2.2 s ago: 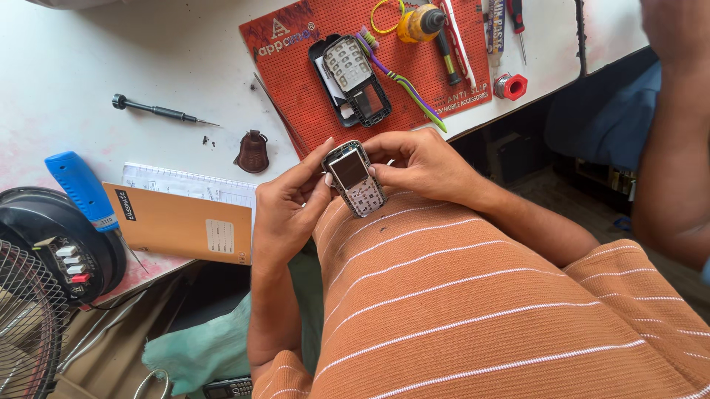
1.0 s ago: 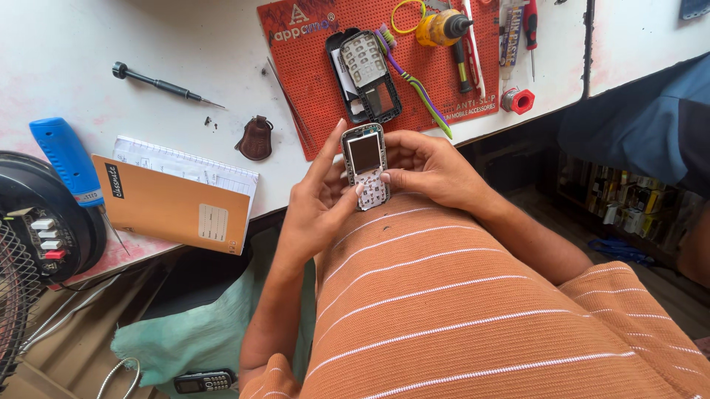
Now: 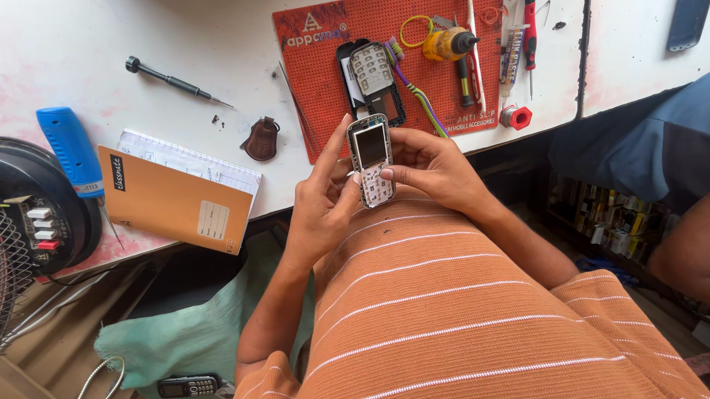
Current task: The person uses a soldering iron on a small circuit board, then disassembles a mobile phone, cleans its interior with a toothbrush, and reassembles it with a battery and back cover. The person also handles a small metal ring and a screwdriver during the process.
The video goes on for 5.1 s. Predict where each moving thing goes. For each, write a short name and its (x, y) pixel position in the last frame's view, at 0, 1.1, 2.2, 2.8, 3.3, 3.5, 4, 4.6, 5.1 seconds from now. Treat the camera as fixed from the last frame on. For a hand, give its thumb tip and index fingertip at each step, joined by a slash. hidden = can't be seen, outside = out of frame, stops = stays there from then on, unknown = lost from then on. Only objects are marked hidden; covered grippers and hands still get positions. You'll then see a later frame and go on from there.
phone body with screen and circuit board: (372, 161) (369, 156) (356, 137) (348, 137) (344, 135) (342, 135) (344, 138) (346, 135) (348, 132)
left hand: (359, 178)/(341, 117) (376, 183)/(341, 112) (366, 169)/(309, 104) (369, 166)/(295, 95) (376, 166)/(291, 90) (375, 167)/(291, 89) (373, 171)/(291, 91) (379, 160)/(286, 97) (380, 158)/(302, 97)
right hand: (387, 175)/(374, 135) (393, 170)/(377, 133) (404, 163)/(400, 157) (398, 181)/(393, 167) (412, 157)/(408, 147) (412, 156)/(409, 146) (411, 156)/(409, 145) (390, 159)/(382, 142) (388, 158)/(384, 146)

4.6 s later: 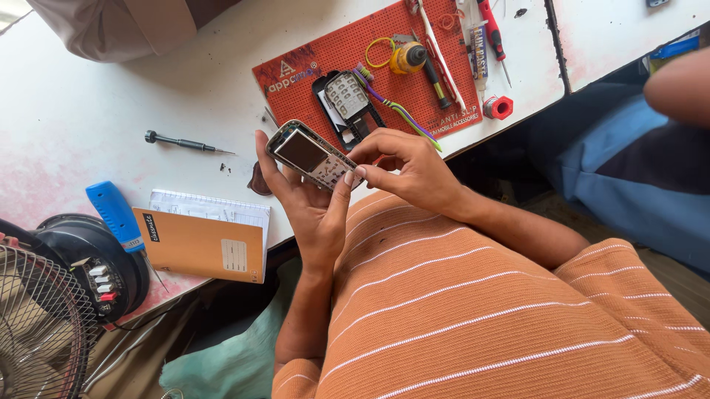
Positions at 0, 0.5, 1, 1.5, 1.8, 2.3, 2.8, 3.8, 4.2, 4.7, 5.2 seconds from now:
phone body with screen and circuit board: (315, 157) (318, 154) (300, 175) (295, 146) (311, 144) hidden hidden hidden hidden hidden hidden
black phone front cover with keypad: (355, 109) (355, 109) (355, 109) (348, 113) (364, 152) (308, 159) (285, 143) (297, 159) (287, 164) (293, 165) (299, 168)
green and purple toothbrush: (396, 107) (396, 107) (396, 107) (396, 107) (396, 107) (390, 107) (326, 150) (328, 158) (340, 131) (342, 132) (340, 158)
left hand: (348, 174)/(256, 136) (349, 173)/(268, 133) (327, 182)/(261, 150) (322, 156)/(261, 125) (324, 148)/(282, 121) (282, 161)/(312, 127) (264, 148)/(284, 112) (271, 156)/(302, 126) (265, 155)/(295, 130) (273, 154)/(305, 133) (248, 161)/(314, 138)
right hand: (362, 171)/(352, 158) (361, 171)/(356, 161) (365, 162)/(364, 140) (371, 132)/(376, 94) (389, 149)/(381, 131) (406, 127)/(406, 98) (372, 169)/(339, 154) (369, 149)/(331, 139) (386, 134)/(349, 126) (389, 134)/(350, 128) (384, 140)/(347, 142)

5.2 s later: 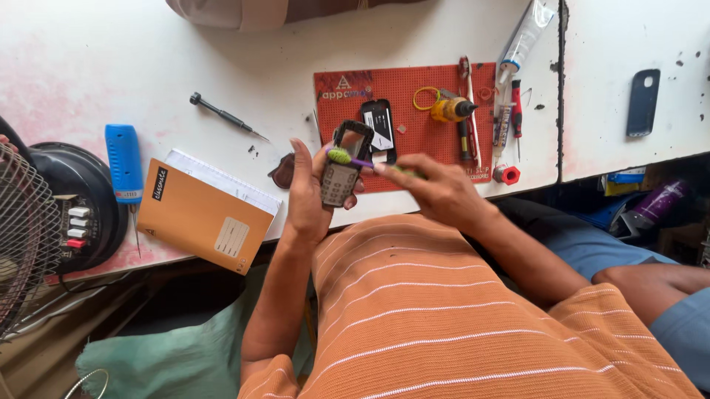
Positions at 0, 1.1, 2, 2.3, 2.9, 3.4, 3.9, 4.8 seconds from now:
phone body with screen and circuit board: hidden (349, 165) (349, 165) (349, 165) (349, 165) (349, 165) (349, 165) (419, 237)
black phone front cover with keypad: (345, 164) (286, 136) (307, 137) (321, 142) (337, 146) (381, 164) (418, 180) (452, 173)
green and purple toothbrush: (382, 167) (382, 185) (379, 177) (384, 145) (399, 121) (450, 137) (456, 147) (456, 147)
left hand: (296, 146)/(356, 146) (255, 148)/(284, 113) (275, 143)/(305, 106) (287, 139)/(311, 109) (304, 138)/(332, 112) (340, 228)/(382, 229) (385, 177)/(367, 142) (441, 256)/(411, 195)
right hand: (413, 167)/(387, 157) (400, 191)/(382, 172) (400, 176)/(381, 158) (401, 164)/(383, 142) (405, 153)/(391, 132) (454, 167)/(449, 139) (419, 193)/(423, 159) (461, 181)/(450, 155)

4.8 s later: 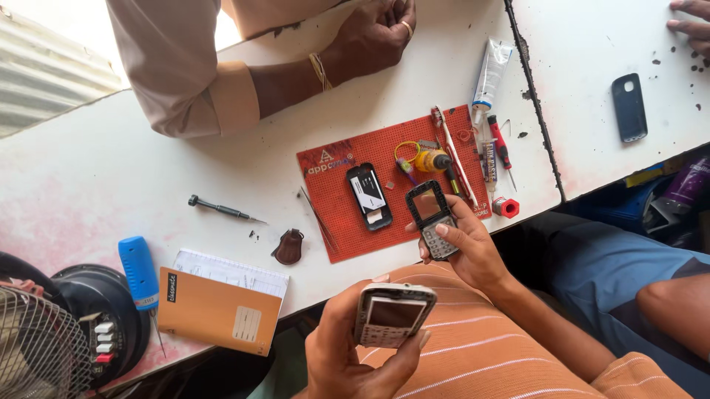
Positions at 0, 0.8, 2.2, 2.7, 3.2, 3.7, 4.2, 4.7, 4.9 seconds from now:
phone body with screen and circuit board: (393, 316) hidden (364, 249) (372, 243) (376, 243) (368, 254) (368, 246) (371, 246) (361, 253)
black phone front cover with keypad: (434, 219) (434, 217) (387, 243) (381, 235) (378, 236) (368, 249) (367, 240) (371, 242) (360, 248)
left hand: (419, 329)/(377, 277) (382, 3)/outside (382, 276)/(345, 224) (385, 264)/(350, 215) (366, 241)/(356, 222) (375, 258)/(355, 241) (355, 253)/(344, 237) (363, 250)/(355, 243) (360, 253)/(346, 240)
right hand: (443, 227)/(430, 201) (441, 222)/(429, 201) (401, 285)/(391, 228) (391, 284)/(377, 235) (391, 259)/(379, 222) (382, 251)/(383, 238) (385, 246)/(384, 228) (379, 240)/(370, 231) (375, 253)/(370, 238)

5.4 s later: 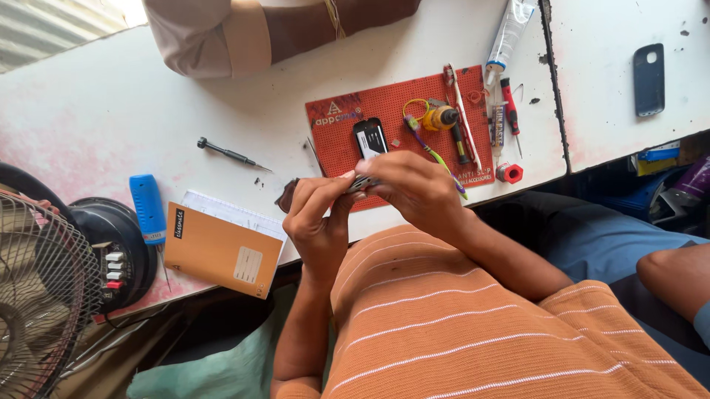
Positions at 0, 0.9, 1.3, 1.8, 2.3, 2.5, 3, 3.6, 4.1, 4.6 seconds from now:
phone body with screen and circuit board: (361, 185) (360, 183) (350, 192) (352, 173) (346, 169) stops
black phone front cover with keypad: (359, 181) (359, 176) (350, 183) (353, 175) (346, 171) stops
left hand: (358, 190)/(348, 177) (331, 190)/(330, 175) (337, 182)/(335, 165) (353, 143)/(345, 141) (301, 171)/(298, 167) (305, 184)/(303, 180) (328, 186)/(325, 182) stops
right hand: (375, 185)/(369, 173) (384, 182)/(384, 160) (370, 192)/(361, 176) (403, 170)/(400, 153) (401, 172)/(402, 164) (380, 174)/(381, 168) (372, 175)/(371, 168) stops

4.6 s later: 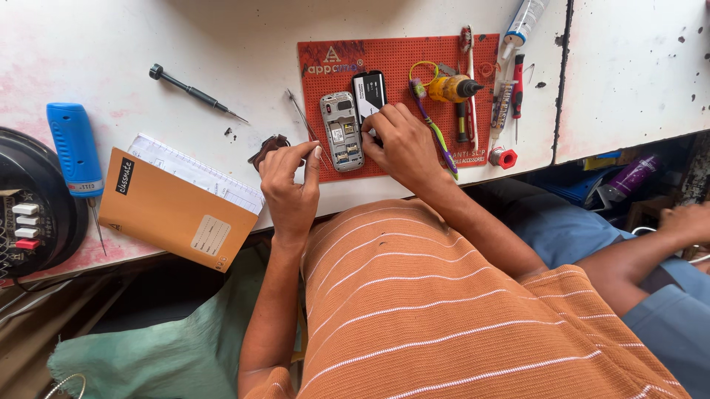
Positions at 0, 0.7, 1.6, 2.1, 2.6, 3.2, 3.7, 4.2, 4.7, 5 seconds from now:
dark gray precision screwdriver: (199, 94) (199, 94) (199, 94) (196, 82) (366, 93) (346, 78) (339, 90) (328, 109) (336, 102) (333, 100)
left hand: (319, 150)/(317, 146) (361, 176)/(335, 118) (343, 165)/(315, 120) (226, 97)/(198, 84) (347, 131)/(312, 111) (342, 128)/(319, 104) (342, 128)/(320, 105) (342, 128)/(313, 101) (341, 128)/(317, 106) (341, 128)/(317, 107)
right hand: (366, 136)/(371, 131) (338, 109)/(340, 96) (374, 121)/(368, 114) (381, 139)/(377, 126) (363, 101)/(382, 62) (341, 87)/(360, 56) (331, 97)/(346, 71) (328, 116)/(338, 106) (331, 110)/(347, 91) (327, 112)/(343, 93)

